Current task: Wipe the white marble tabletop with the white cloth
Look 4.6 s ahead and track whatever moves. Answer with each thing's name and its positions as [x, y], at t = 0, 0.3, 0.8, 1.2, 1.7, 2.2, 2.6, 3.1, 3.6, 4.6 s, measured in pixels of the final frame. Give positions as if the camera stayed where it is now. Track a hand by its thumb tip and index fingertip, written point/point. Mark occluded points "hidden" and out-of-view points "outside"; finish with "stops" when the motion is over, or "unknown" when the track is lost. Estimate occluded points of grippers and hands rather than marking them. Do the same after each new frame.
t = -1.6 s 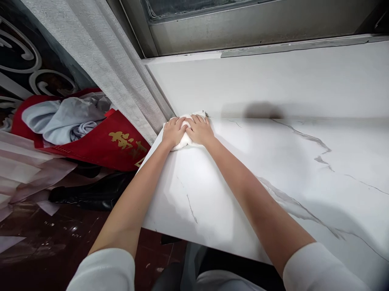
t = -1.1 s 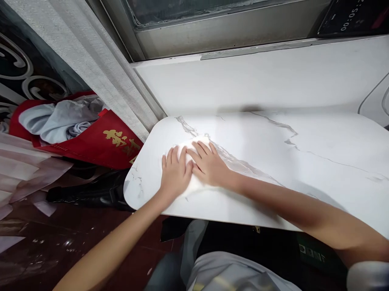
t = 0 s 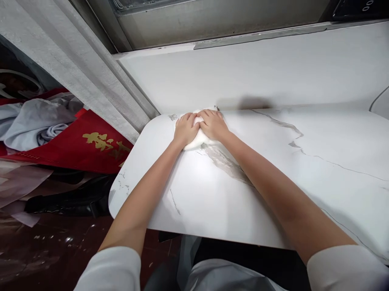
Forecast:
folded white cloth: [199, 130] [202, 125] [208, 140] [240, 198] [253, 181] [245, 130] [243, 123] [254, 140] [305, 210] [274, 127]
left hand: [197, 122]/[200, 116] [199, 116]/[202, 110] [206, 133]/[206, 123] [239, 192]/[235, 169] [254, 178]/[248, 156] [246, 124]/[245, 114] [244, 114]/[244, 107] [255, 134]/[250, 122] [314, 205]/[301, 175] [277, 119]/[274, 110]
right hand: [203, 122]/[197, 118] [206, 115]/[200, 112] [213, 133]/[207, 125] [243, 190]/[231, 170] [258, 172]/[246, 157] [251, 122]/[243, 116] [249, 114]/[243, 109] [260, 133]/[250, 124] [315, 201]/[301, 175] [281, 118]/[270, 110]

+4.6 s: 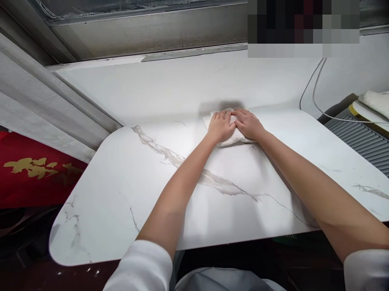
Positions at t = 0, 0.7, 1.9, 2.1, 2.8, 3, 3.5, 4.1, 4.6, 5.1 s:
folded white cloth: [233, 129] [236, 129] [283, 168] [272, 151] [263, 124] [261, 122] [265, 128] [312, 188] [338, 199] [328, 162]
left hand: [233, 122]/[230, 113] [237, 123]/[232, 114] [288, 162]/[277, 145] [279, 143]/[270, 131] [265, 113]/[262, 108] [264, 112]/[262, 108] [269, 120]/[265, 113] [321, 182]/[308, 160] [351, 193]/[333, 169] [336, 153]/[327, 143]
right hand: [236, 121]/[228, 114] [240, 122]/[233, 115] [289, 159]/[277, 147] [280, 142]/[270, 134] [267, 115]/[259, 109] [266, 113]/[259, 107] [273, 120]/[264, 113] [324, 182]/[308, 161] [350, 191]/[330, 171] [336, 151]/[321, 139]

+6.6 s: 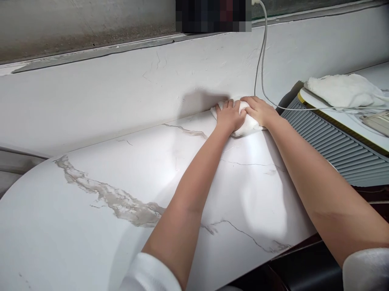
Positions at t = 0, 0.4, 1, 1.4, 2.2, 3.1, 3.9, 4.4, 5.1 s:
folded white cloth: [243, 118] [256, 131] [282, 176] [290, 203] [221, 139] [210, 134] [236, 231] [200, 185] [178, 137]
left hand: [243, 108]/[239, 103] [255, 123]/[249, 114] [288, 172]/[276, 150] [299, 199]/[285, 170] [218, 130]/[220, 120] [208, 125]/[207, 117] [241, 225]/[233, 190] [198, 178]/[196, 158] [169, 128]/[172, 120]
right hand: [245, 108]/[239, 101] [258, 121]/[251, 111] [289, 169]/[279, 150] [297, 193]/[285, 168] [223, 130]/[219, 120] [214, 125]/[208, 116] [243, 223]/[234, 191] [203, 174]/[199, 157] [177, 127]/[174, 121]

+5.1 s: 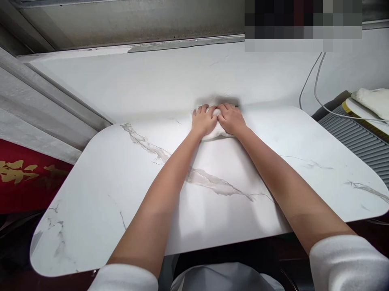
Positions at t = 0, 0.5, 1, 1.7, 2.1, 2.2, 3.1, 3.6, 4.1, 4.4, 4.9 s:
folded white cloth: [217, 124] [218, 133] [219, 187] [198, 183] [184, 136] [183, 133] [183, 138] [172, 215] [156, 187] [155, 143] [156, 130]
left hand: [213, 114]/[215, 108] [215, 127]/[215, 118] [218, 181]/[216, 161] [196, 176]/[195, 159] [181, 131]/[183, 123] [180, 127]/[182, 119] [181, 134]/[182, 124] [170, 209]/[172, 182] [151, 180]/[153, 163] [152, 139]/[154, 130] [152, 123]/[155, 115]
right hand: [220, 114]/[216, 109] [220, 127]/[217, 118] [222, 181]/[217, 160] [201, 176]/[196, 158] [187, 131]/[183, 123] [186, 127]/[182, 119] [187, 133]/[183, 123] [174, 211]/[167, 185] [157, 180]/[153, 163] [157, 139]/[153, 129] [156, 123]/[154, 117]

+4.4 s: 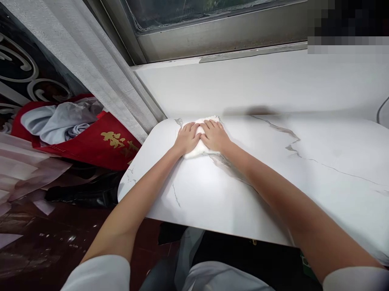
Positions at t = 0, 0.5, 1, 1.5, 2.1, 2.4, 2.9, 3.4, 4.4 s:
folded white cloth: [200, 137] [201, 127] [197, 136] [176, 191] [144, 190] [157, 158] [174, 130] [179, 126] [191, 212]
left hand: [199, 133]/[200, 126] [200, 120]/[202, 114] [195, 131]/[197, 124] [174, 183]/[178, 166] [144, 182]/[148, 166] [157, 152]/[159, 142] [173, 125]/[176, 120] [178, 121]/[180, 115] [192, 206]/[193, 179]
right hand: [203, 134]/[200, 125] [204, 120]/[202, 115] [200, 132]/[198, 124] [174, 187]/[177, 165] [145, 186]/[148, 166] [159, 154]/[159, 142] [176, 126]/[175, 120] [181, 121]/[179, 115] [195, 210]/[190, 183]

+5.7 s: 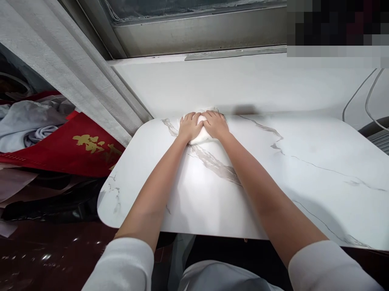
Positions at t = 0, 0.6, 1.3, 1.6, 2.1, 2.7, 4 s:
folded white cloth: [202, 128] [213, 162] [232, 213] [233, 162] [236, 129] [242, 141] [270, 144]
left hand: [201, 121]/[201, 114] [211, 154]/[209, 142] [243, 213]/[231, 178] [232, 154]/[230, 140] [235, 118]/[236, 113] [242, 134]/[240, 124] [274, 136]/[269, 126]
right hand: [206, 120]/[201, 116] [217, 154]/[212, 143] [243, 201]/[227, 180] [239, 153]/[230, 142] [241, 120]/[234, 114] [247, 136]/[241, 126] [277, 134]/[269, 124]

